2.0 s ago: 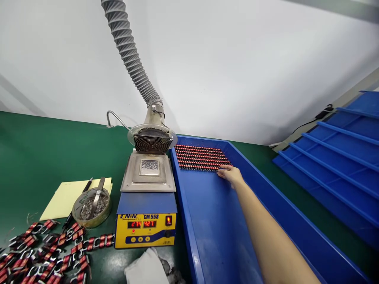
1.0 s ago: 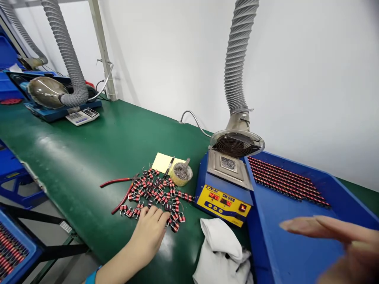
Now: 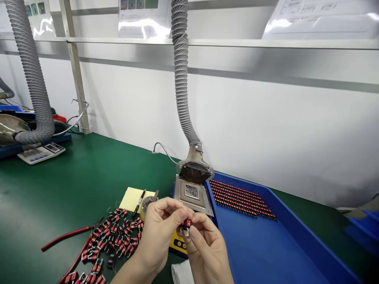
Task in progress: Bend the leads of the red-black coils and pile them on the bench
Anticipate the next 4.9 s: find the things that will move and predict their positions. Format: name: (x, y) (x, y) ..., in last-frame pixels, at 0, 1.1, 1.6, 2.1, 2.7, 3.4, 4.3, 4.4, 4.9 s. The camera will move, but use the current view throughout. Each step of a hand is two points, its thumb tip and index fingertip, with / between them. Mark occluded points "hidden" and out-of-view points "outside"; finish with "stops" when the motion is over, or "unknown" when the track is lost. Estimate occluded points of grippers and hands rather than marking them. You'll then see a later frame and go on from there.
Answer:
red-black coil: (187, 224) (191, 244) (191, 243) (178, 233) (177, 233) (177, 233) (177, 236) (180, 242) (176, 241)
left hand: (191, 208)/(187, 214) (202, 265)/(201, 217) (204, 259)/(208, 224) (195, 233)/(196, 242) (192, 230)/(193, 245) (191, 231)/(193, 246) (193, 234)/(193, 249) (193, 236)/(195, 252) (188, 231)/(193, 247)
right hand: (191, 225)/(192, 222) (224, 228)/(219, 242) (202, 232)/(197, 247) (197, 235)/(195, 240) (214, 233)/(213, 240) (200, 238)/(200, 231) (203, 241)/(194, 244) (202, 237)/(197, 251) (200, 240)/(193, 235)

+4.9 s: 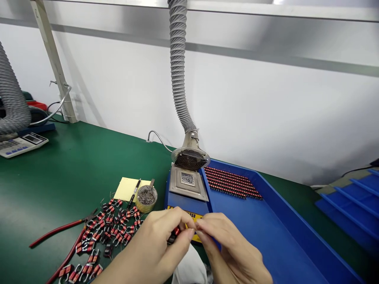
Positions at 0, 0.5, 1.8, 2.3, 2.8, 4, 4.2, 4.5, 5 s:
left hand: (188, 223)/(193, 238) (188, 223)/(196, 238) (193, 228)/(202, 241) (192, 226)/(199, 240) (193, 227)/(201, 242) (194, 226)/(201, 240) (193, 233)/(203, 243) (195, 227)/(197, 246) (193, 227)/(197, 242)
right hand: (199, 230)/(194, 227) (203, 232)/(198, 229) (203, 229)/(198, 238) (201, 233)/(201, 233) (213, 228)/(208, 246) (201, 233)/(198, 233) (208, 222)/(205, 255) (201, 234)/(202, 232) (203, 233)/(201, 236)

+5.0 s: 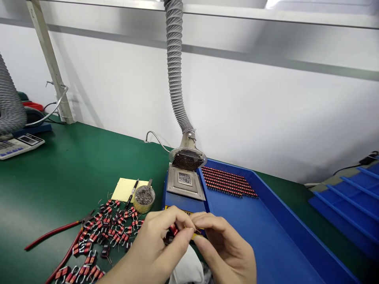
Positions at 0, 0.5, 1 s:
red-black coil: (172, 231) (169, 222) (177, 222)
left hand: (188, 224)/(192, 239) (188, 222)/(191, 222) (186, 210)/(186, 203)
right hand: (198, 230)/(195, 233) (213, 217)/(211, 228) (182, 217)/(179, 207)

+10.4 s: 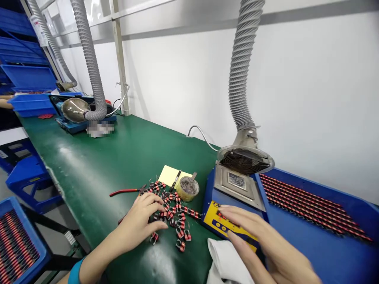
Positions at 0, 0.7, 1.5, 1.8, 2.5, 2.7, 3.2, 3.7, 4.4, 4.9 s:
red-black coil: (158, 215) (256, 211) (275, 238) (263, 232) (256, 223) (248, 216) (246, 219) (242, 214) (242, 214) (239, 211)
left hand: (164, 224)/(164, 216) (269, 196)/(260, 201) (306, 258)/(295, 224) (293, 257)/(279, 215) (285, 233)/(284, 221) (276, 217)/(278, 224) (273, 221)/(271, 220) (267, 218)/(271, 227) (267, 220)/(269, 232) (263, 210)/(263, 226)
right hand: (228, 236)/(215, 218) (264, 214)/(262, 215) (301, 236)/(275, 234) (332, 231)/(314, 239) (288, 226)/(275, 241) (277, 224)/(268, 238) (268, 221)/(262, 227) (272, 220)/(265, 226) (268, 219)/(265, 226) (268, 223)/(278, 218)

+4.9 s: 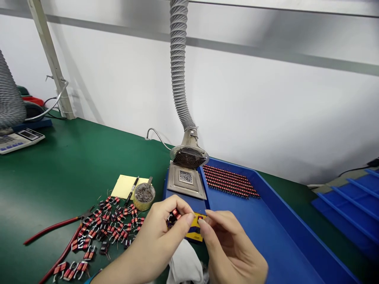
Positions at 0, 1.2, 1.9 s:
red-black coil: (175, 216) (178, 230) hidden
left hand: (193, 208)/(193, 224) (195, 222)/(199, 239) (194, 226)/(202, 241)
right hand: (198, 219)/(201, 213) (203, 231)/(198, 228) (214, 220)/(207, 251)

